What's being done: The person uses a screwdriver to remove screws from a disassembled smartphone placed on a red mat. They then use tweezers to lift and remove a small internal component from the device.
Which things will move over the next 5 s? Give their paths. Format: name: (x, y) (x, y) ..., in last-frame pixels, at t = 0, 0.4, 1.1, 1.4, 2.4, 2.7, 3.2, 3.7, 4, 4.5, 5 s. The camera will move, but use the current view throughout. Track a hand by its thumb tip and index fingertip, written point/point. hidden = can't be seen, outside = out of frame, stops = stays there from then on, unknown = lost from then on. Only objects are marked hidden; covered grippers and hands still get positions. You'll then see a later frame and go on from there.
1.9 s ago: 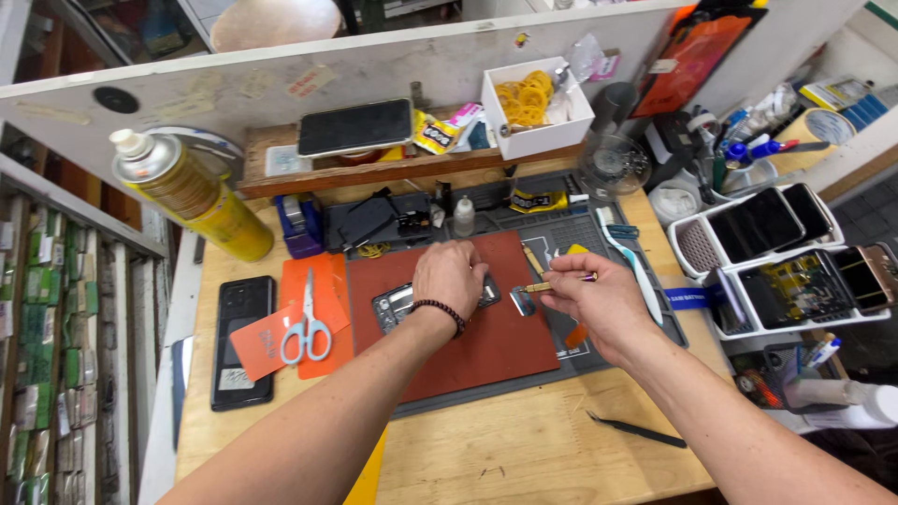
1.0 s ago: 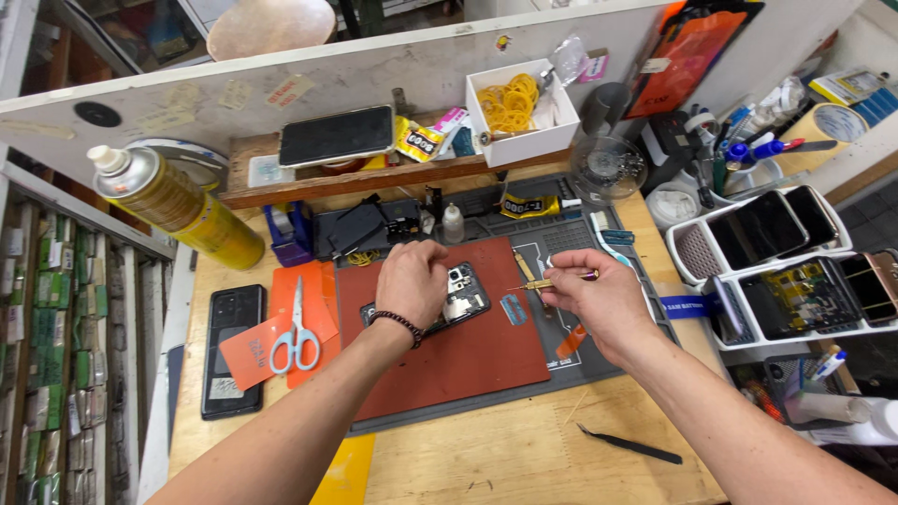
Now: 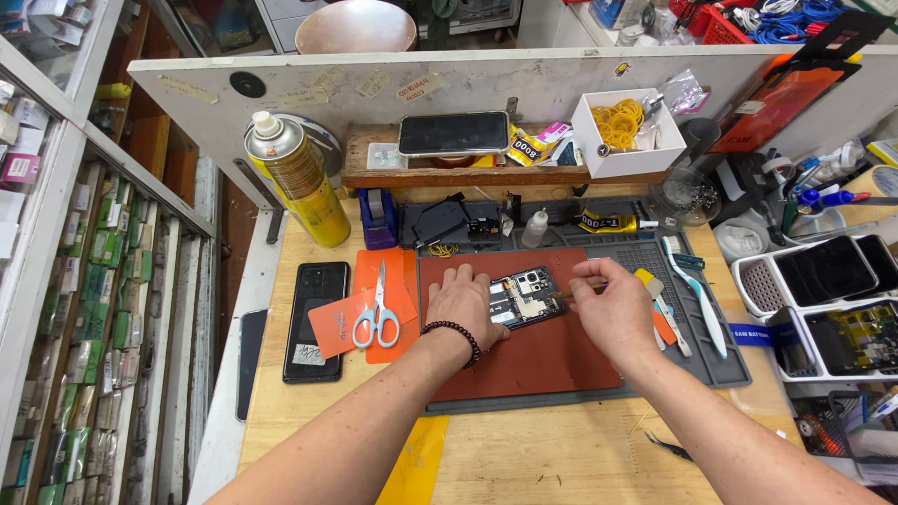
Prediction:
gold precision screwdriver: (578, 290) (559, 289) (548, 276) (545, 278) (546, 273) (552, 273) (549, 276) (597, 275) (615, 284) (663, 296) (677, 301)
left hand: (504, 339)/(482, 292) (506, 338)/(484, 294) (504, 337)/(482, 290) (506, 338)/(484, 290) (505, 337)/(483, 287) (504, 335)/(483, 288) (507, 334)/(485, 286) (513, 332)/(493, 283) (566, 295)/(562, 280) (581, 265)/(575, 264) (577, 264)/(578, 262)
right hand: (573, 283)/(575, 276) (553, 282)/(559, 276) (544, 276)/(528, 264) (552, 274)/(535, 264) (547, 269)/(538, 258) (552, 263)/(556, 263) (556, 278)/(543, 268) (597, 270)/(595, 256) (628, 275)/(622, 266) (676, 289)/(667, 281) (691, 292)/(681, 286)

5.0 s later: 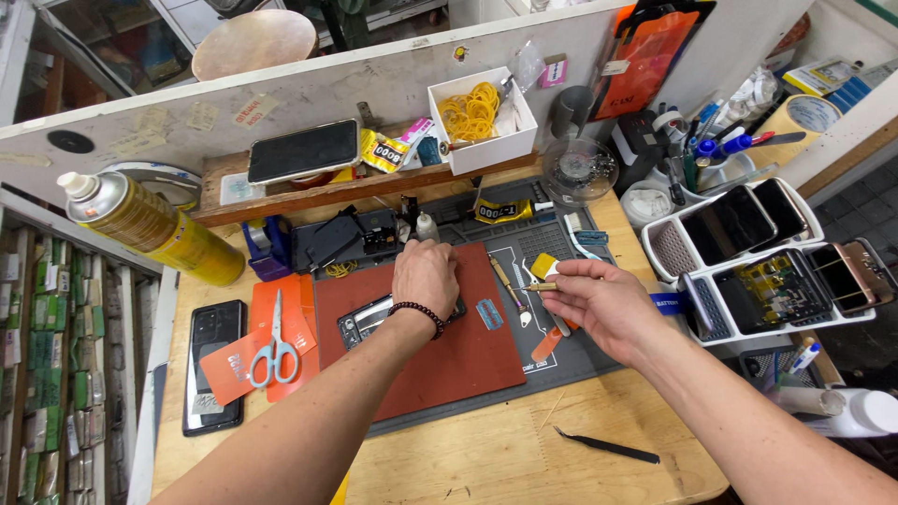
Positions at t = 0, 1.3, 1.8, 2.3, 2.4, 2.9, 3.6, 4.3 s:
gold precision screwdriver: (551, 286) (438, 286) (398, 293) (399, 286) (404, 286) (421, 286) (422, 286) (404, 298)
left hand: (450, 265)/(453, 262) (390, 346)/(370, 300) stops
right hand: (561, 276)/(556, 269) (427, 285)/(425, 273) (396, 291)/(392, 279) (398, 286)/(389, 273) (409, 287)/(404, 277) (416, 285)/(419, 278) (420, 287)/(421, 280) (408, 297)/(405, 293)

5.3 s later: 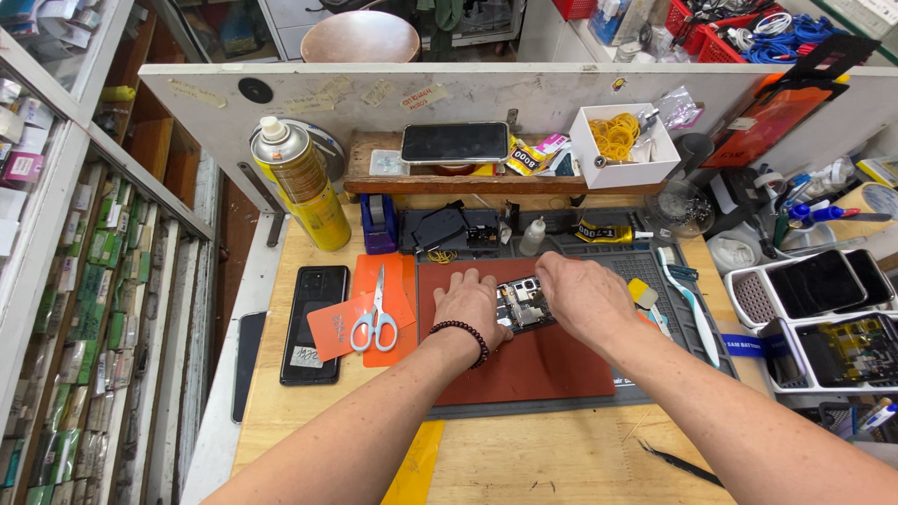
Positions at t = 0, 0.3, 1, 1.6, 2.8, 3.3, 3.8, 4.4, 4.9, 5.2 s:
gold precision screwdriver: (542, 285) (534, 289) (532, 288) (532, 287) (597, 292) (652, 297) (670, 303) (615, 302) (582, 273) (574, 272)
left hand: (508, 341)/(491, 293) (508, 340)/(490, 293) (507, 340)/(490, 292) (509, 341)/(491, 293) (550, 304)/(543, 297) (570, 275)/(570, 275) (553, 273)/(549, 272) (527, 333)/(502, 296) (512, 344)/(494, 297) (510, 343)/(492, 298)
right hand: (540, 277)/(544, 274) (534, 285)/(537, 279) (526, 289)/(522, 274) (539, 287)/(531, 282) (596, 294)/(592, 287) (655, 295)/(650, 291) (672, 293)/(661, 300) (618, 295)/(610, 297) (588, 262)/(588, 253) (579, 258)/(576, 256)

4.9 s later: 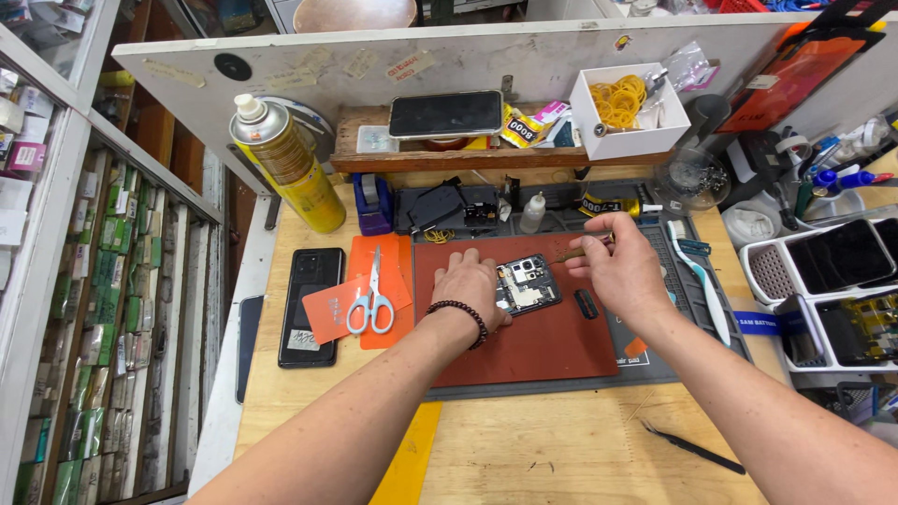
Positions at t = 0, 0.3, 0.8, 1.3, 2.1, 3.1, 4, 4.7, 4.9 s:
gold precision screwdriver: (581, 250) (572, 249) (553, 247) (548, 247) (547, 239) (546, 248) (608, 267) (671, 306) (661, 301)
left hand: (507, 325)/(489, 277) (505, 324)/(487, 278) (504, 325)/(486, 279) (506, 324)/(486, 278) (506, 323)/(488, 275) (507, 323)/(488, 274) (558, 270)/(553, 271) (566, 250)/(567, 247) (540, 243)/(541, 241)
right hand: (587, 238)/(587, 229) (577, 234)/(575, 232) (544, 231)/(559, 234) (544, 233)/(547, 228) (547, 224)/(547, 219) (556, 245)/(533, 231) (622, 261)/(616, 248) (685, 296)/(673, 293) (668, 300)/(661, 296)

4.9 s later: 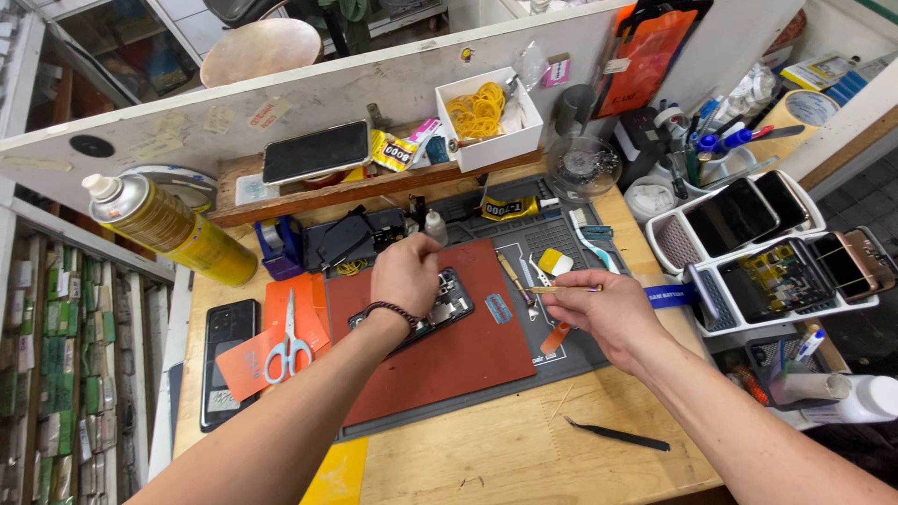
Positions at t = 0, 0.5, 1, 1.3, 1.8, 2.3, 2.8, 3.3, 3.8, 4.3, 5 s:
gold precision screwdriver: (556, 289) (515, 301) (495, 272) (474, 272) (460, 269) (435, 269) (428, 263) (444, 251) (431, 257) (431, 261) (448, 255)
left hand: (432, 254)/(436, 252) (410, 343)/(386, 298) (406, 342)/(382, 300) stops
right hand: (560, 287)/(557, 283) (517, 309)/(524, 298) (490, 272)/(497, 268) (467, 254)/(474, 265) (460, 256)/(461, 248) (429, 257)/(439, 254) (427, 258)/(413, 252) (440, 251)/(434, 241) (428, 253)/(417, 243) (435, 255)/(424, 246) (450, 255)/(436, 244)

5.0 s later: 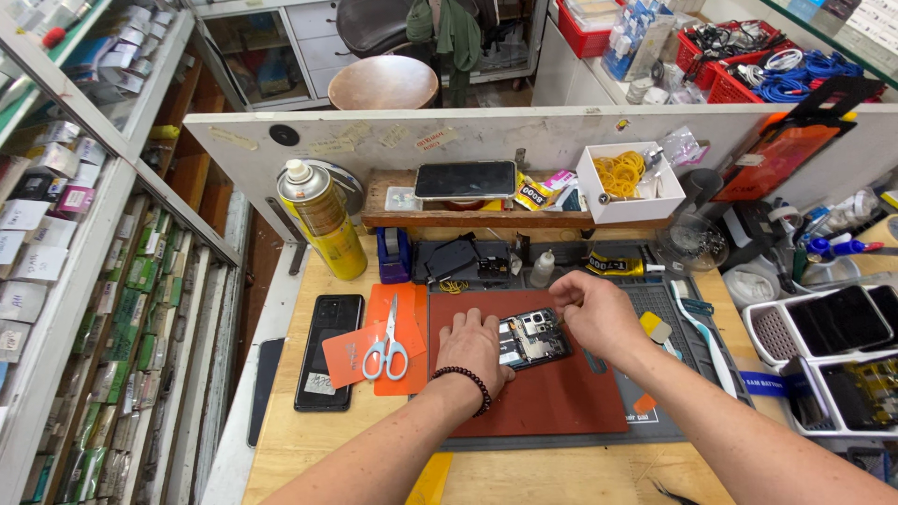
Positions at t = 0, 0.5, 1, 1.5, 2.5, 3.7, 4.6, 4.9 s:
gold precision screwdriver: (565, 306) (576, 316) (599, 336) (661, 370) (603, 356) (613, 341) (620, 330) (620, 330)
left hand: (510, 377)/(492, 329) (542, 340)/(538, 325) (525, 325)/(528, 322) (569, 309)/(569, 297) (516, 368)/(491, 326) (504, 381)/(485, 328) stops
right hand: (568, 307)/(556, 293) (581, 306)/(577, 293) (611, 326)/(609, 314) (678, 359)/(672, 349) (621, 349)/(616, 342) (626, 338)/(627, 345) (631, 327)/(639, 320) (643, 330)/(649, 324)

